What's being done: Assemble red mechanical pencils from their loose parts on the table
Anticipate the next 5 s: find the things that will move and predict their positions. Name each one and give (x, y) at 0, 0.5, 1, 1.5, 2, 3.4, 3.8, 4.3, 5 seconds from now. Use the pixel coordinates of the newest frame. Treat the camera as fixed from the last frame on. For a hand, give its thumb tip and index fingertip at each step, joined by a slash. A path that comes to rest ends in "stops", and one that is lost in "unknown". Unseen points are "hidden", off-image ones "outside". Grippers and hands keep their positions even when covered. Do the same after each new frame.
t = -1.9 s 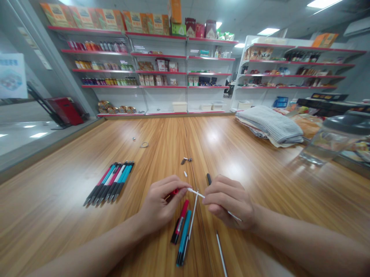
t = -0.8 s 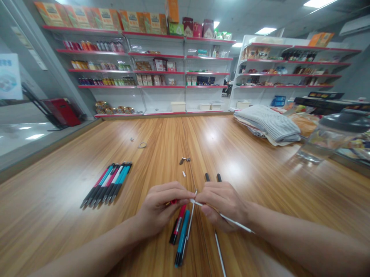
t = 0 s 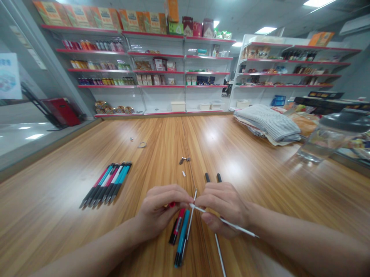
red pencil barrel: (172, 205) (164, 174) hidden hidden hidden (184, 195) hidden hidden hidden
thin white refill tube: (223, 220) (225, 203) (222, 205) (226, 206) (223, 209) (214, 212) (227, 203) (228, 212) (226, 213)
small white plastic piece: (192, 205) (174, 173) hidden hidden hidden (174, 174) stops
small white plastic piece: (184, 174) (184, 174) (184, 174) (182, 176) (180, 177) (194, 192) (194, 192) (195, 195) (194, 201)
left hand: (185, 205)/(194, 205) (172, 174)/(173, 174) (180, 172)/(185, 171) (178, 174)/(181, 176) (177, 175)/(180, 176) (190, 197)/(192, 193) (190, 196)/(190, 199) (191, 197)/(190, 201) (186, 203)/(191, 206)
right hand: (205, 216)/(197, 209) (208, 195)/(201, 194) (205, 195)/(198, 196) (209, 192)/(197, 183) (210, 191)/(205, 194) (201, 198)/(201, 197) (214, 194)/(201, 188) (217, 217)/(209, 207) (217, 229)/(205, 212)

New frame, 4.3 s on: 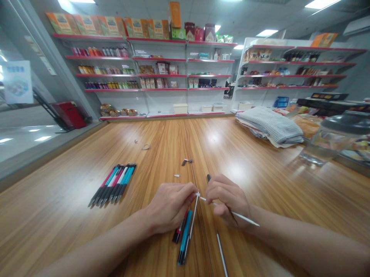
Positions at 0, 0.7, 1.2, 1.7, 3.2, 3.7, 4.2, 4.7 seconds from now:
thin white refill tube: (229, 212) (227, 213) (228, 212) (219, 199) (168, 164) (169, 163) (170, 163) (177, 168)
left hand: (193, 198)/(193, 202) (189, 203)/(194, 207) (195, 204)/(197, 205) (195, 200)/(196, 201) (171, 166)/(171, 174) (172, 163)/(170, 173) (172, 164)/(171, 173) (175, 171)/(175, 174)
right hand: (218, 216)/(211, 207) (219, 227)/(207, 212) (217, 219)/(204, 209) (213, 207)/(208, 195) (208, 182)/(204, 180) (187, 164)/(180, 163) (189, 166)/(186, 170) (188, 169)/(188, 170)

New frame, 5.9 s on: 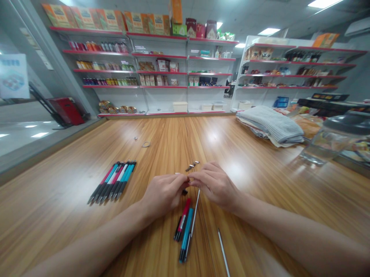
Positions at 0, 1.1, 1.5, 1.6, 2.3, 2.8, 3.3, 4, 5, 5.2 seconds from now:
black pencil grip: hidden (204, 176) (197, 173) (196, 173) (194, 172) (194, 172) (189, 176) (188, 181) (185, 174) (185, 173)
left hand: (185, 185)/(187, 185) (182, 183)/(185, 180) (181, 183)/(184, 181) (181, 183)/(184, 181) (182, 181)/(183, 178) (183, 180)/(183, 178) (185, 182)/(185, 176) (188, 186)/(189, 180) (183, 177)/(180, 180) (181, 177)/(179, 181)
right hand: (196, 180)/(193, 177) (204, 171)/(199, 168) (204, 171)/(200, 168) (204, 172)/(200, 169) (203, 173)/(200, 169) (202, 172)/(200, 168) (198, 176)/(197, 174) (197, 181)/(194, 182) (203, 169)/(196, 164) (204, 170)/(199, 170)

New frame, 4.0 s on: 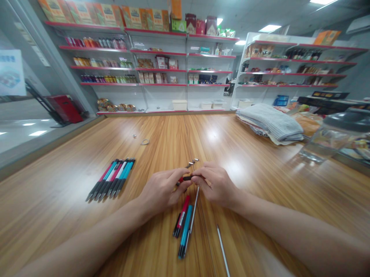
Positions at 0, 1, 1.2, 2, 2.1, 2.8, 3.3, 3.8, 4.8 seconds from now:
black pencil grip: (187, 178) (184, 171) (184, 170) (185, 175) (186, 176) (186, 174) (185, 176) (186, 177) (186, 181)
silver cone tip: (196, 160) (195, 160) (195, 160) (192, 163) (193, 164) (193, 173) (192, 175) (194, 177) hidden
left hand: (187, 183)/(188, 177) (182, 175)/(179, 178) (180, 175)/(178, 179) (182, 179)/(181, 181) (182, 180)/(181, 182) (184, 180)/(183, 180) (183, 179)/(184, 177) (183, 180)/(186, 177) (180, 179)/(184, 180)
right hand: (196, 179)/(194, 179) (202, 166)/(195, 161) (203, 168)/(198, 167) (201, 168)/(195, 165) (199, 169)/(195, 165) (196, 174)/(194, 172) (195, 175)/(189, 173) (195, 177)/(199, 183) (199, 182)/(199, 189)

